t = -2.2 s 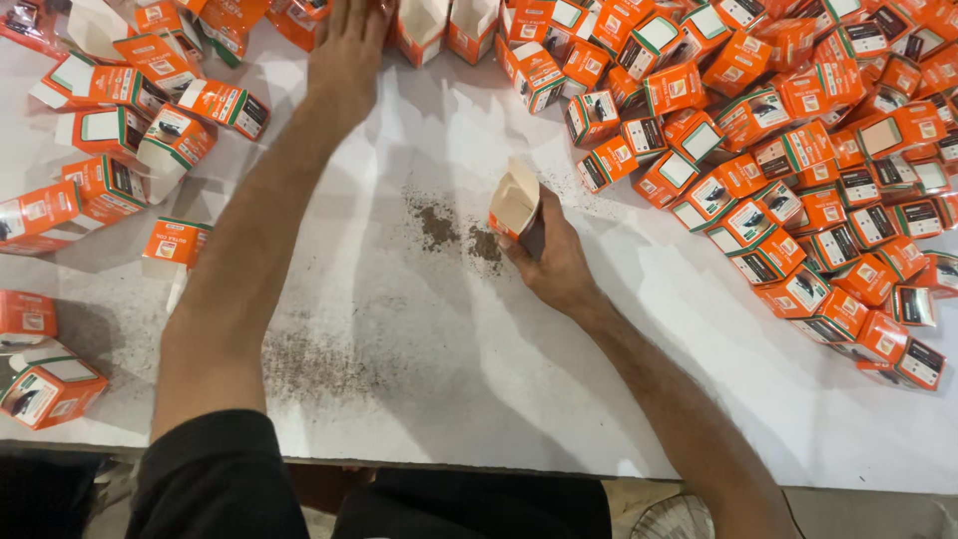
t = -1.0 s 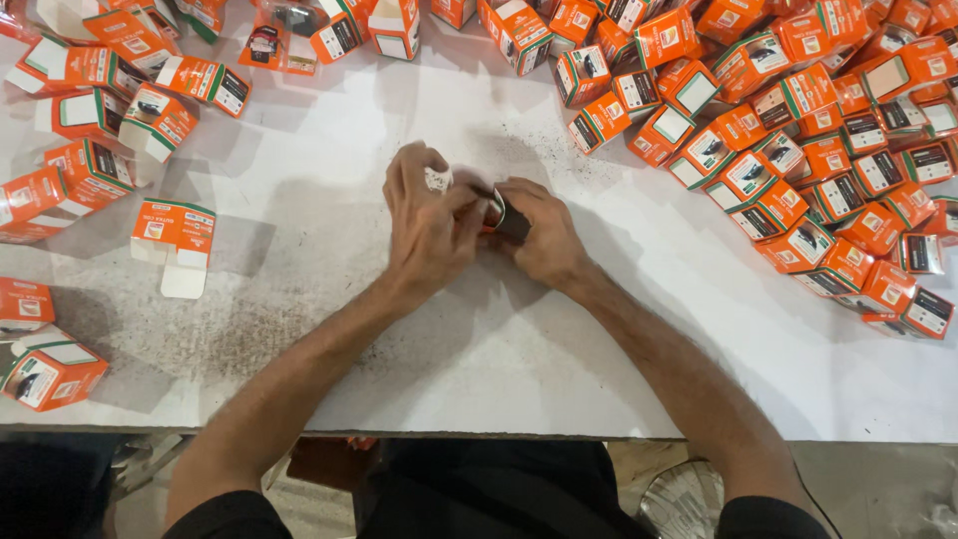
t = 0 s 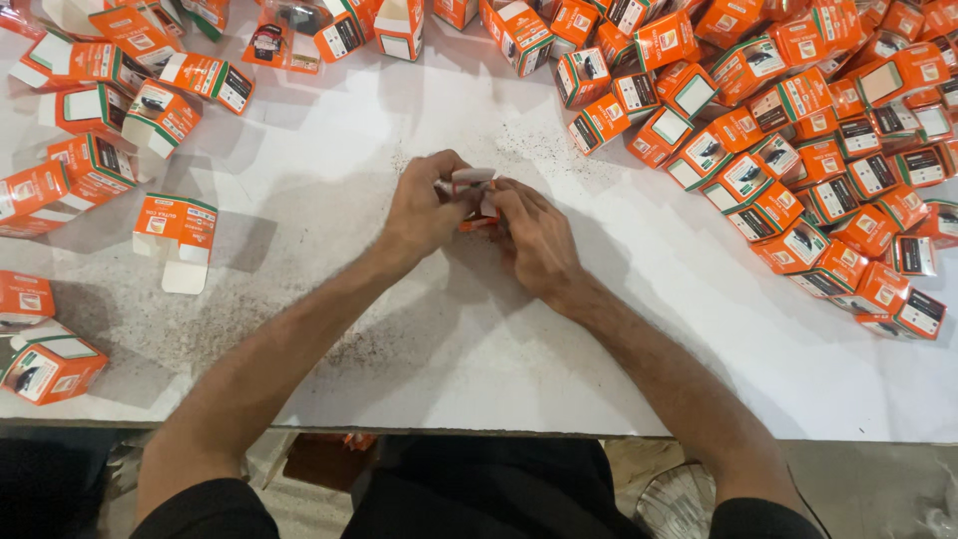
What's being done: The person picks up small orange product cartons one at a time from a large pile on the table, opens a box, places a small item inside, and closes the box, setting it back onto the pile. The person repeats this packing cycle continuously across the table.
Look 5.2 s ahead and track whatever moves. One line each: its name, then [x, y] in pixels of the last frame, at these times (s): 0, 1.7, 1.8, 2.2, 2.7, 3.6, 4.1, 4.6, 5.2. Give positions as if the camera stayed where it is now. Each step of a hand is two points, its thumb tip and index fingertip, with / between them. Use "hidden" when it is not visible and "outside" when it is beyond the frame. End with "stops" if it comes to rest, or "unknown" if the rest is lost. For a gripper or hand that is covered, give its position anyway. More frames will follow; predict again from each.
small orange carton: [398, 28] [510, 168] [501, 176] [481, 196] [483, 204] [467, 199] [481, 202] [478, 201] [471, 197]
orange plastic packet with small part: [281, 48] [281, 48] [290, 56] [323, 85] [480, 198] [466, 201] hidden hidden hidden
left hand: [477, 196]/[479, 179] [428, 87]/[435, 66] [330, 0]/outside [329, 87]/[323, 53] [473, 221]/[485, 192] [441, 193]/[462, 187] [466, 218]/[478, 185] [469, 224]/[466, 212] [460, 229]/[460, 198]
right hand: [494, 227]/[495, 196] [504, 205]/[532, 149] [495, 206]/[520, 149] [489, 228]/[495, 175] [501, 234]/[485, 178] [493, 231]/[479, 192] [490, 229]/[507, 187] [495, 231]/[485, 204] [497, 213]/[499, 189]

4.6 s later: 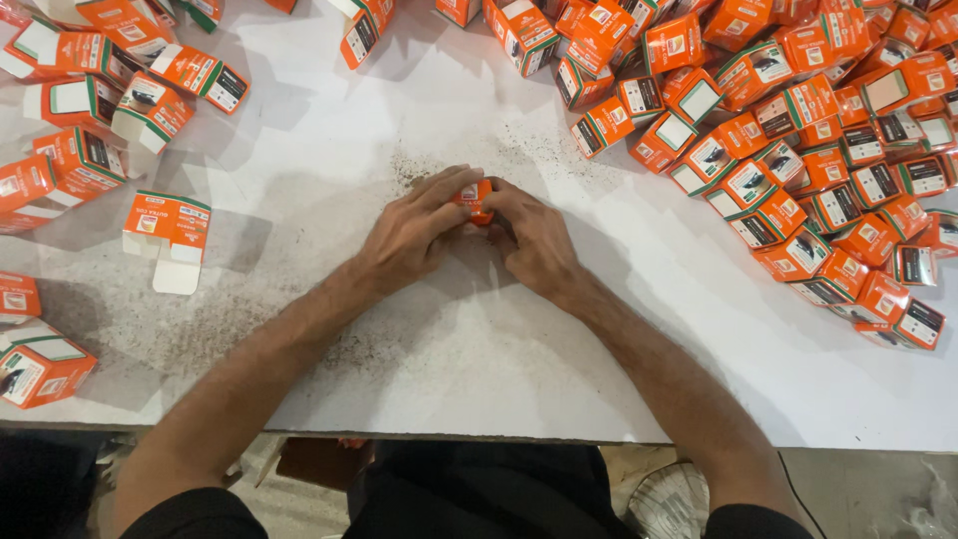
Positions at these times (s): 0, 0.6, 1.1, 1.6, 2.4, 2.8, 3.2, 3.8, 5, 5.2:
small orange carton: [364, 27] [364, 27] [506, 140] [501, 186] [483, 214] [475, 192] [475, 183] [473, 191] [481, 201] [480, 205]
left hand: [466, 224]/[463, 211] [457, 228]/[457, 197] [463, 111]/[461, 81] unknown
right hand: [492, 230]/[483, 203] [495, 213]/[497, 188] [493, 200]/[520, 134] [491, 207]/[510, 155] [487, 224]/[479, 169] [493, 194]/[479, 160] [483, 221]/[493, 153] [486, 216]/[494, 158] [488, 226]/[499, 186] [495, 229]/[485, 210]

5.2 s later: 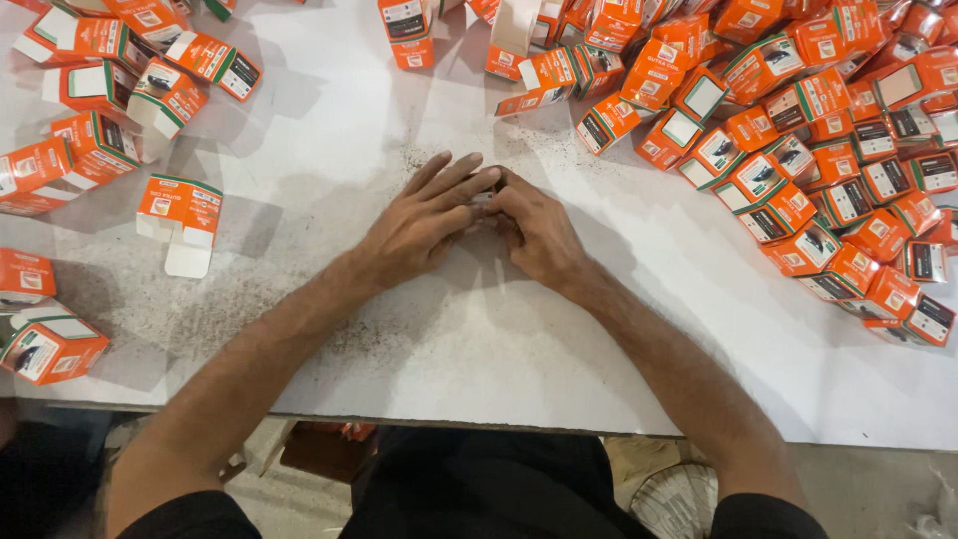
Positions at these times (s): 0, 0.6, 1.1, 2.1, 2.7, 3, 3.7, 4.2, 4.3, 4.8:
small orange carton: [542, 79] [542, 79] [542, 79] [514, 180] [501, 192] [491, 203] [489, 189] [481, 182] [482, 186] [470, 189]
orange plastic packet with small part: hidden hidden hidden [416, 158] [446, 190] [480, 182] [481, 183] [477, 174] [481, 179] hidden
left hand: [467, 225]/[486, 210] outside [358, 2]/outside [464, 180]/[442, 124] [467, 191]/[465, 157] [490, 193]/[473, 162] [454, 203]/[467, 178] [482, 191]/[459, 162] [479, 182]/[461, 170] [460, 169]/[465, 174]
right hand: [502, 223]/[493, 204] [481, 178]/[528, 101] [491, 178]/[518, 119] [543, 165]/[504, 144] [488, 229]/[495, 166] [473, 219]/[475, 166] [471, 220]/[485, 161] [479, 215]/[499, 155] [479, 216]/[504, 154] [483, 219]/[479, 170]

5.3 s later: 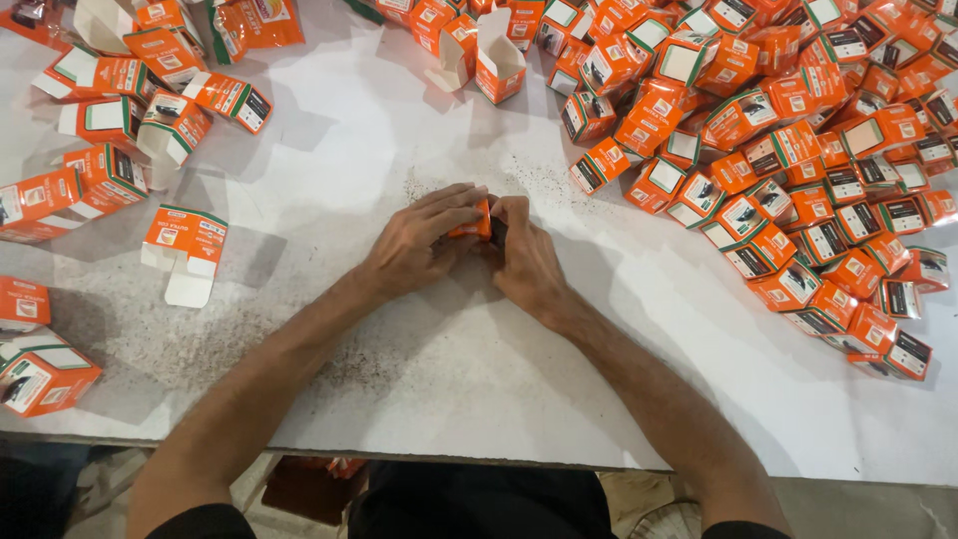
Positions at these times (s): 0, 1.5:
small orange carton: [498, 64] [483, 194]
left hand: [461, 243]/[474, 214] [397, 28]/outside
right hand: [484, 248]/[499, 211] [477, 227]/[496, 177]

